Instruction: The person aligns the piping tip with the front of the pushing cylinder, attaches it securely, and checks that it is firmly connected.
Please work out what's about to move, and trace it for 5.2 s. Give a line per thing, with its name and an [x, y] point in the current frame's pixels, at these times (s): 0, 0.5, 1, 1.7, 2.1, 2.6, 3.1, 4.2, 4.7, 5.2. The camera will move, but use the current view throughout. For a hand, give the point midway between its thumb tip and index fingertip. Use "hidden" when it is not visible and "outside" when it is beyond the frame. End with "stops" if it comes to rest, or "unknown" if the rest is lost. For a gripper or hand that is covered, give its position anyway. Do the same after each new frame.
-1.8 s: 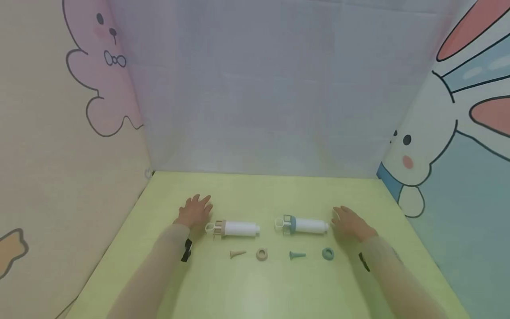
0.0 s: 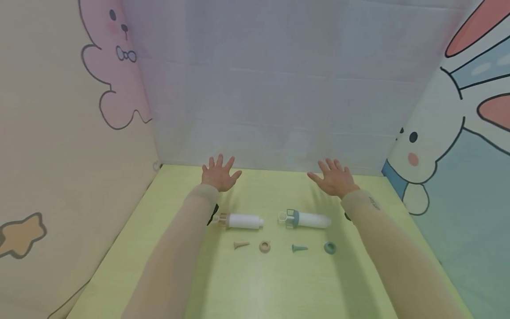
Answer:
pink piping tip: [241, 245] [241, 245] [241, 245] [241, 245] [242, 245] [243, 245] [243, 246] [253, 241] [259, 239] [265, 238]
right hand: [314, 168] [304, 172] [288, 190] [267, 222] [262, 239] [261, 249] [262, 249] [261, 242] stops

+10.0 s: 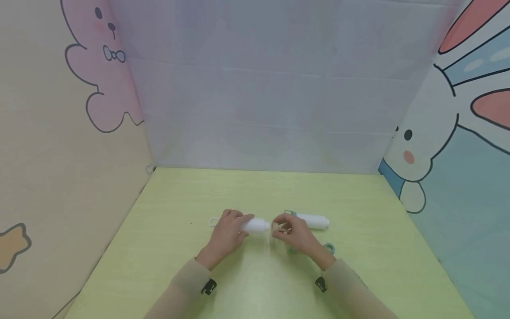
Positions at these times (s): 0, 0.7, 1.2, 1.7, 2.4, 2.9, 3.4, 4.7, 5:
left hand: [249, 225] [254, 227] [256, 227] stops

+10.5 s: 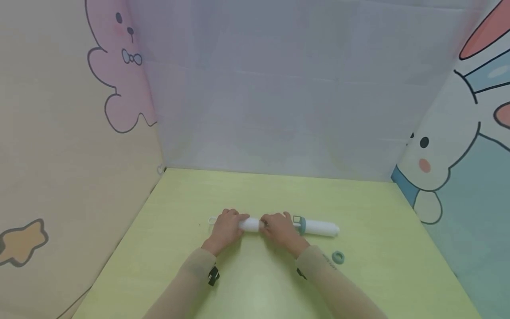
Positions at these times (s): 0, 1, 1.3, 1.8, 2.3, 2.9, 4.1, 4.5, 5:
teal coupler ring: [338, 257] [338, 257] [338, 257] [338, 257] hidden hidden [339, 256] [331, 253] [324, 250]
left hand: [243, 223] [243, 223] [243, 223] [243, 221] [252, 220] [298, 245] [301, 258] [298, 254] [302, 253]
right hand: [259, 226] [258, 227] [259, 226] [260, 225] [274, 224] [318, 241] [335, 258] [329, 254] [321, 250]

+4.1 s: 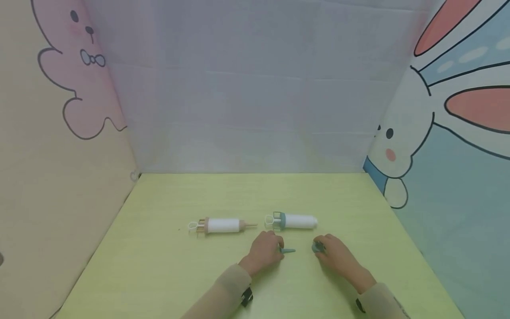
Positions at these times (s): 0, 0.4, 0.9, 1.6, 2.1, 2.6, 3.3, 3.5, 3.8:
teal piping tip: [287, 251] [286, 249] [289, 247] [290, 244] [293, 244] [296, 244] stops
teal coupler ring: [317, 247] [309, 245] [303, 243] [301, 242] [300, 243] [299, 244] [293, 244] stops
left hand: [282, 253] [279, 249] [282, 248] [284, 245] [286, 245] stops
right hand: [314, 249] [308, 246] [300, 243] [299, 244] [298, 246] [296, 246] [290, 246] stops

